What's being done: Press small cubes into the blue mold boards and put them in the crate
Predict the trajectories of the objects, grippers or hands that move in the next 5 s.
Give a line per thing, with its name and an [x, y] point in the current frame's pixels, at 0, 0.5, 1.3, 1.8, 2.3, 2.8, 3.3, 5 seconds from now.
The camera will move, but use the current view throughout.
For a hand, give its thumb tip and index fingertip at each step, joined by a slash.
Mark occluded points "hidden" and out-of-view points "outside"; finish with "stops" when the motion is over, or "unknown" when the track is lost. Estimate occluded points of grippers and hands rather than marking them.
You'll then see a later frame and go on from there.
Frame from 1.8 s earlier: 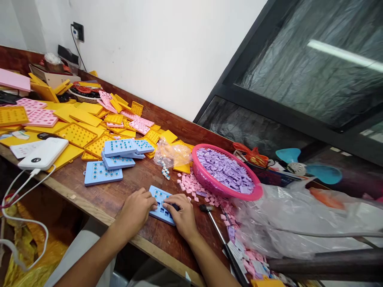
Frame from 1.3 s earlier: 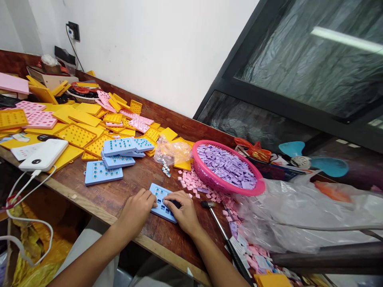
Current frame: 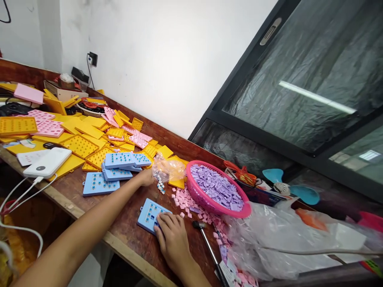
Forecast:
blue mold board: [153, 216] [152, 214] [155, 219] [155, 219] [155, 219] [154, 220] [152, 219] [151, 224]
right hand: [158, 223]/[153, 217] [157, 218]/[153, 221] [161, 189]/[160, 183] [158, 186]/[157, 184] [172, 202]/[172, 203] [170, 216]/[167, 217] [159, 222]/[161, 224] [167, 197]/[164, 189]

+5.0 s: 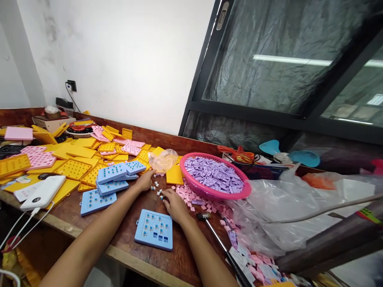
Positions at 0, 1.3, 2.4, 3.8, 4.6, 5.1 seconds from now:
left hand: [150, 179]/[156, 170] [157, 229]/[160, 227] [154, 234]/[157, 236] [153, 258]/[151, 224] [159, 255]/[159, 220] [158, 257]/[158, 220]
right hand: [166, 198]/[161, 191] [169, 203]/[164, 200] [162, 246]/[161, 243] [163, 226]/[159, 221] [158, 237]/[158, 236] [158, 237]/[158, 237]

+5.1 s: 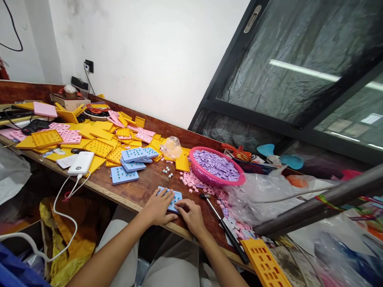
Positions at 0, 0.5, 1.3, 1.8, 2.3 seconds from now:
left hand: [177, 217]/[176, 194] [173, 216]/[174, 191] [132, 155]/[123, 151] [130, 154]/[126, 151] [121, 152]/[119, 151]
right hand: [176, 205]/[176, 205] [177, 213]/[174, 207] unknown

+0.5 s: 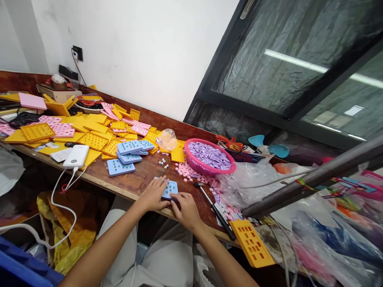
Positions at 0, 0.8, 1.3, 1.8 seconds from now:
left hand: [169, 204]/[170, 182] [128, 149]/[120, 145] [126, 148]/[123, 145] [117, 146]/[116, 145]

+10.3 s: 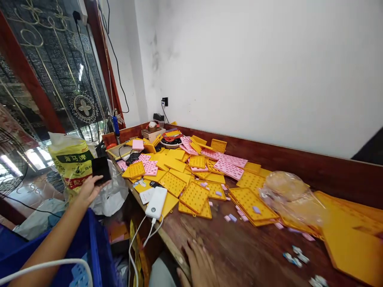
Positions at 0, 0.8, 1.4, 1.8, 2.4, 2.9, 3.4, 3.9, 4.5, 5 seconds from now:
black smartphone: [101, 170] outside outside outside outside outside outside outside outside outside
left hand: [103, 176]/[100, 173] [110, 229]/[118, 226] [135, 275]/[133, 271] outside outside outside outside outside outside outside

